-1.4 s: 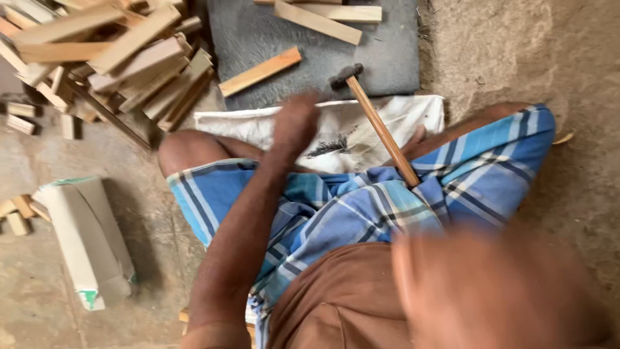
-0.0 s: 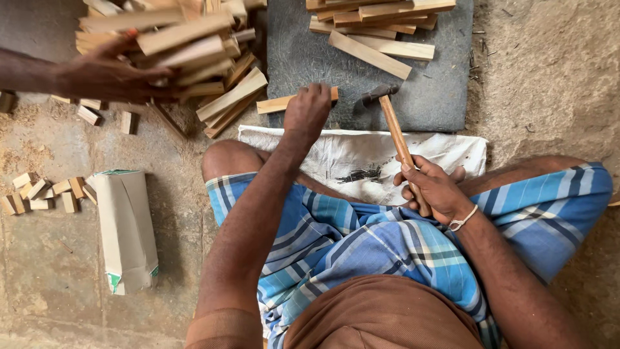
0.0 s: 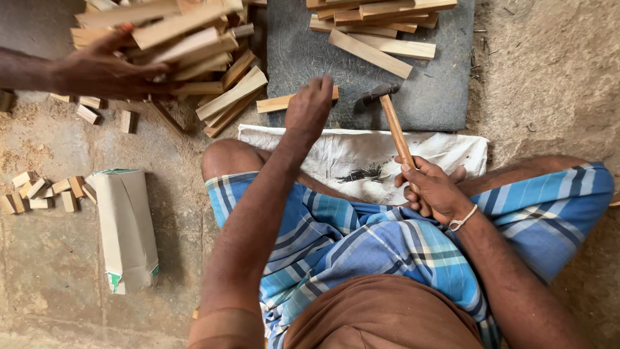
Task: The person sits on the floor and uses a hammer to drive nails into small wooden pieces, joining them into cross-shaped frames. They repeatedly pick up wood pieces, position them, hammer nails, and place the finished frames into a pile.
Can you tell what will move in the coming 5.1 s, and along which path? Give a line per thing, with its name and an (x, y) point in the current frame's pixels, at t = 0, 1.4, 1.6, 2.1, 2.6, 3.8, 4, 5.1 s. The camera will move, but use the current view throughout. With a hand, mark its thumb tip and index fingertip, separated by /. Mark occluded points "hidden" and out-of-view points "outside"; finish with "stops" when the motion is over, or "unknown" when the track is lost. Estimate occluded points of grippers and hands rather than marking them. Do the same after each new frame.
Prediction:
hammer with wooden handle: (398, 142) (399, 123) (410, 151) (410, 151) (410, 151) (407, 132) (391, 116) (406, 138)
orange and pale wooden strip: (294, 100) (288, 101) (194, 70) (165, 100) stops
reddish wooden strip: (370, 54) (370, 54) (370, 54) (357, 71) (311, 98) (304, 98) (303, 96) (308, 98)
left hand: (320, 97)/(325, 84) (323, 99)/(330, 82) (270, 85)/(270, 62) (388, 177)/(390, 174) (368, 149)/(383, 138) (339, 106)/(333, 78) (342, 104)/(340, 79) (371, 163)/(379, 158)
right hand: (404, 165)/(393, 164) (408, 163)/(415, 168) (419, 139)/(429, 120) (401, 72)/(394, 76) (409, 132)/(417, 117) (405, 162)/(415, 152) (403, 155)/(413, 145) (405, 161)/(405, 172)

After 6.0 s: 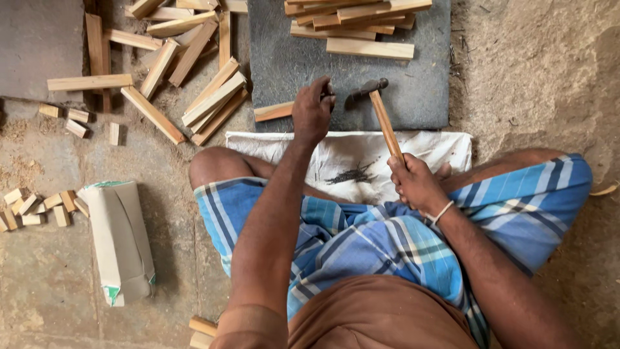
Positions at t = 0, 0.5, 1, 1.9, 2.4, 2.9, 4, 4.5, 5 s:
hammer with wooden handle: (389, 136) (372, 126) (367, 121) (394, 135) (395, 133) (371, 146) (371, 146) (371, 146) (402, 137)
reddish wooden strip: (291, 109) (292, 111) (293, 109) (227, 88) (109, 87) (87, 108) stops
bunch of pale wooden strips: (215, 101) (215, 101) (215, 101) (237, 100) (98, 94) (91, 120) stops
left hand: (331, 97)/(327, 79) (334, 102)/(325, 84) (332, 110)/(328, 91) (239, 121)/(224, 91) (128, 105)/(90, 83) (359, 179)/(364, 161) (367, 180)/(376, 173) (366, 168)/(378, 163) (356, 152)/(371, 140)
right hand: (389, 160)/(390, 171) (390, 160)/(401, 151) (396, 159)/(405, 150) (415, 165)/(419, 172) (415, 172)/(420, 176) (372, 36)/outside (341, 114)/(334, 102) (333, 80)/(333, 66) (407, 158)/(413, 150)

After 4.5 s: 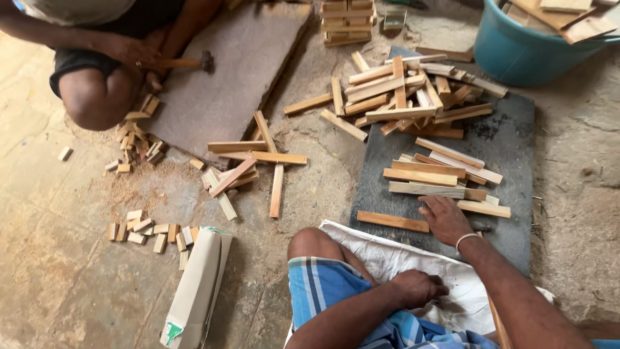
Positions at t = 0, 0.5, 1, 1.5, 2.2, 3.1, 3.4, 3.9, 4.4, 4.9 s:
hammer with wooden handle: (496, 315) (489, 278) stops
left hand: (432, 297)/(445, 295) (425, 277)/(442, 271) (409, 283)/(424, 277) (412, 285)/(424, 280) (417, 286)/(424, 278) (418, 283)/(426, 277) (420, 284)/(425, 275) (421, 283)/(425, 274) (418, 284)/(427, 274) (414, 282)/(427, 275)
right hand: (420, 210)/(421, 199) (477, 301)/(482, 295) (463, 293)/(482, 268) (423, 274)/(449, 232) (418, 258)/(448, 206) (412, 238)/(443, 181) (429, 229)/(473, 167) (424, 222)/(468, 157) (430, 207)/(480, 136) (435, 206)/(490, 131)

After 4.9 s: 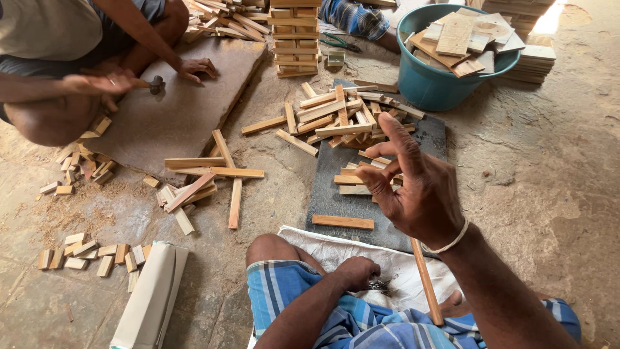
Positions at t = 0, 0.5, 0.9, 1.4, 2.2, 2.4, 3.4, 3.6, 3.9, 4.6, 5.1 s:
hammer with wooden handle: (423, 271) (423, 271) (423, 271) (423, 271) (423, 271) (423, 271) (395, 260) (408, 259) (407, 263) (395, 251) (400, 253)
left hand: (365, 283)/(376, 275) (370, 276)/(379, 267) (367, 277)/(380, 267) (368, 276)/(379, 267) (369, 276)/(381, 265) (373, 276)/(380, 266) (349, 244)/(349, 236) (343, 236)/(342, 228) (360, 229)/(360, 218) (368, 229)/(363, 214) (367, 233)/(361, 215)
right hand: (361, 175)/(388, 115) (357, 169)/(385, 107) (366, 155)/(398, 93) (365, 159)/(395, 96) (366, 161)/(400, 97) (381, 174)/(444, 92) (395, 289)/(396, 270) (401, 286)/(401, 276) (412, 281)/(402, 280) (407, 281)/(414, 275) (410, 284)/(419, 278)

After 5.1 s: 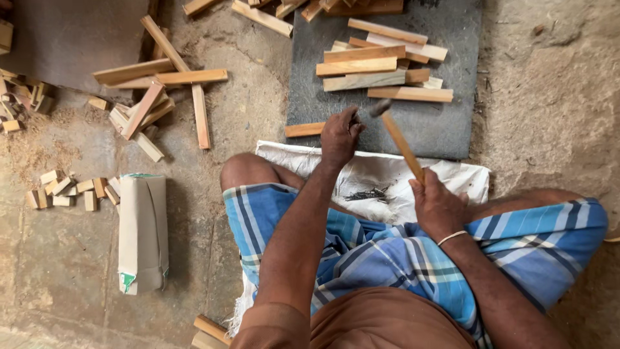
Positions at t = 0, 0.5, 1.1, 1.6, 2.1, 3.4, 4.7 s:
hammer with wooden handle: (403, 147) (393, 147) (424, 158) (416, 152) (404, 154) (397, 150) (404, 147)
orange-brown wooden strip: (322, 128) (322, 129) (335, 114) (330, 124) (330, 124) (324, 126) (322, 126)
left hand: (364, 126)/(355, 106) (357, 133)/(352, 108) (355, 103)/(351, 84) (370, 159)/(374, 151) (382, 185)/(390, 177) (363, 123)/(358, 109) (360, 128)/(361, 111)
right hand: (412, 182)/(423, 174) (410, 182)/(423, 180) (424, 186)/(421, 195) (415, 180)/(414, 188) (406, 178)/(406, 188) (408, 183)/(420, 178) (418, 181)/(431, 183)

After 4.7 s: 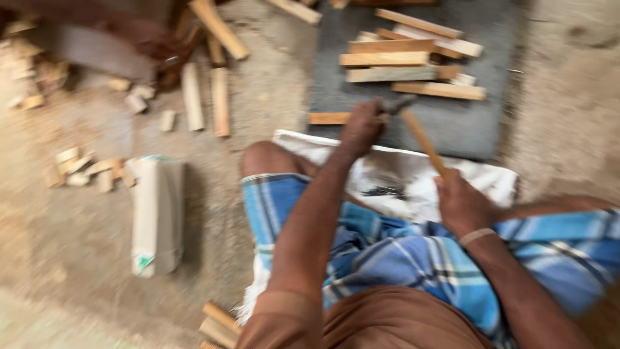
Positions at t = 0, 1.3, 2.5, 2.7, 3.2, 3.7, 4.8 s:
hammer with wooden handle: (426, 145) (450, 169) (417, 153) (425, 150) (429, 157) (429, 161) (419, 145)
orange-brown wooden strip: (346, 118) (189, 110) hidden hidden hidden hidden hidden
orange wooden strip with grey side: (389, 74) (389, 74) (389, 74) (389, 74) (389, 74) (343, 120) (342, 121)
left hand: (381, 123)/(383, 106) (353, 93)/(349, 72) (399, 190)/(403, 188) (396, 182)/(405, 175) (372, 139)/(369, 128) (374, 115)/(373, 101) (372, 121)/(371, 100)
right hand: (439, 181)/(452, 184) (444, 199)/(443, 203) (418, 181)/(418, 185) (422, 178)/(422, 186) (424, 181)/(424, 189) (428, 184)/(423, 190) (430, 182)/(441, 172)

